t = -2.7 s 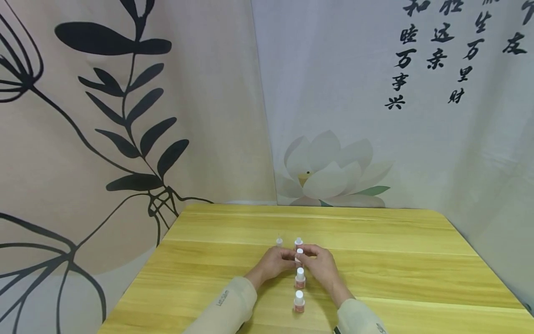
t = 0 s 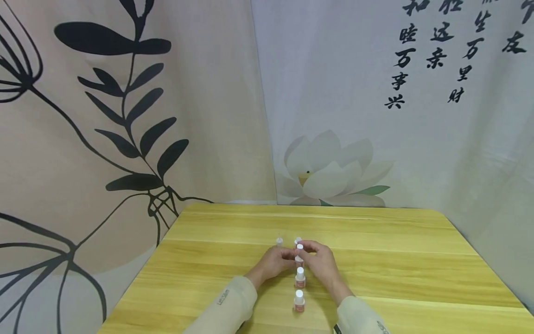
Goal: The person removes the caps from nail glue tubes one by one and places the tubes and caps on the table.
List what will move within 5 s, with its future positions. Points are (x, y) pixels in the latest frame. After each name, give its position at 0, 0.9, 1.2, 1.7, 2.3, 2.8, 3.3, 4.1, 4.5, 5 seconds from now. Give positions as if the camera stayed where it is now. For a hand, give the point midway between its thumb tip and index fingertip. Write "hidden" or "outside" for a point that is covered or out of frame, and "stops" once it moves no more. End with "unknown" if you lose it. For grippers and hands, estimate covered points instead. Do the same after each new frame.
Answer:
white nail glue brush cap: (300, 248) (303, 245) (305, 245) (308, 244) (309, 244) (311, 245) (313, 245) (317, 242) stops
right hand: (292, 246) (295, 245) (297, 245) (300, 244) (303, 244) (304, 243) (306, 243) (312, 240) stops

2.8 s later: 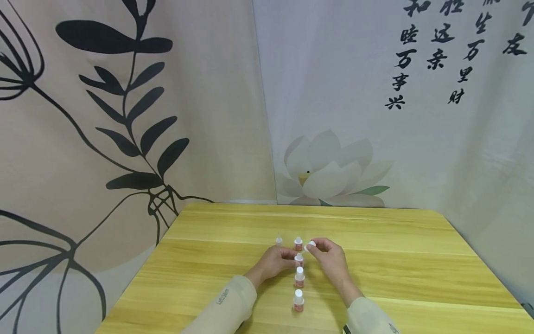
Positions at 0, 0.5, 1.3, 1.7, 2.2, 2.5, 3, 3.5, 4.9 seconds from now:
right hand: (304, 243) (305, 243) (311, 239) (314, 239) (315, 239) (315, 241) stops

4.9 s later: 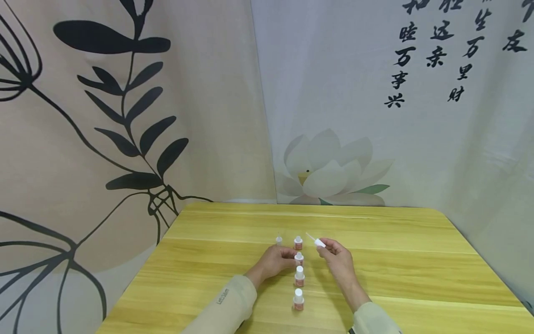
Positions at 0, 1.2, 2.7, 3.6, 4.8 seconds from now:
white nail glue brush cap: (320, 243) (321, 244) (320, 243) (321, 244) (329, 249)
right hand: (313, 243) (313, 244) (313, 245) (313, 244) (321, 251)

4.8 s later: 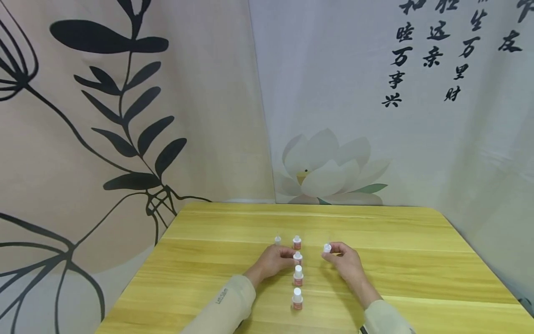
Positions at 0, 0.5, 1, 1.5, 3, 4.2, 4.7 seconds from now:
white nail glue brush cap: (327, 249) (329, 253) (327, 258) stops
left hand: (295, 260) (294, 260) (294, 260) (295, 260) (294, 261) (282, 269) (290, 274)
right hand: (319, 251) (323, 255) (320, 261) (320, 265) (320, 266) (326, 266) (309, 263)

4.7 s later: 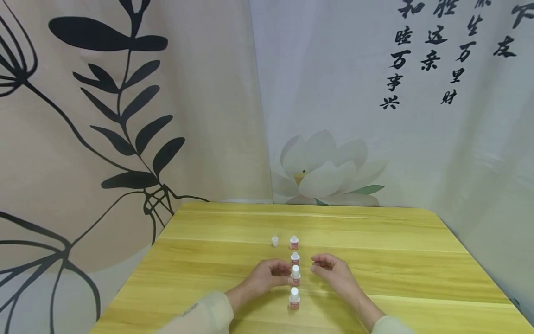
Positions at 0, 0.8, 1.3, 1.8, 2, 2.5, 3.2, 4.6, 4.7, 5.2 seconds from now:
right hand: (306, 263) (288, 268) stops

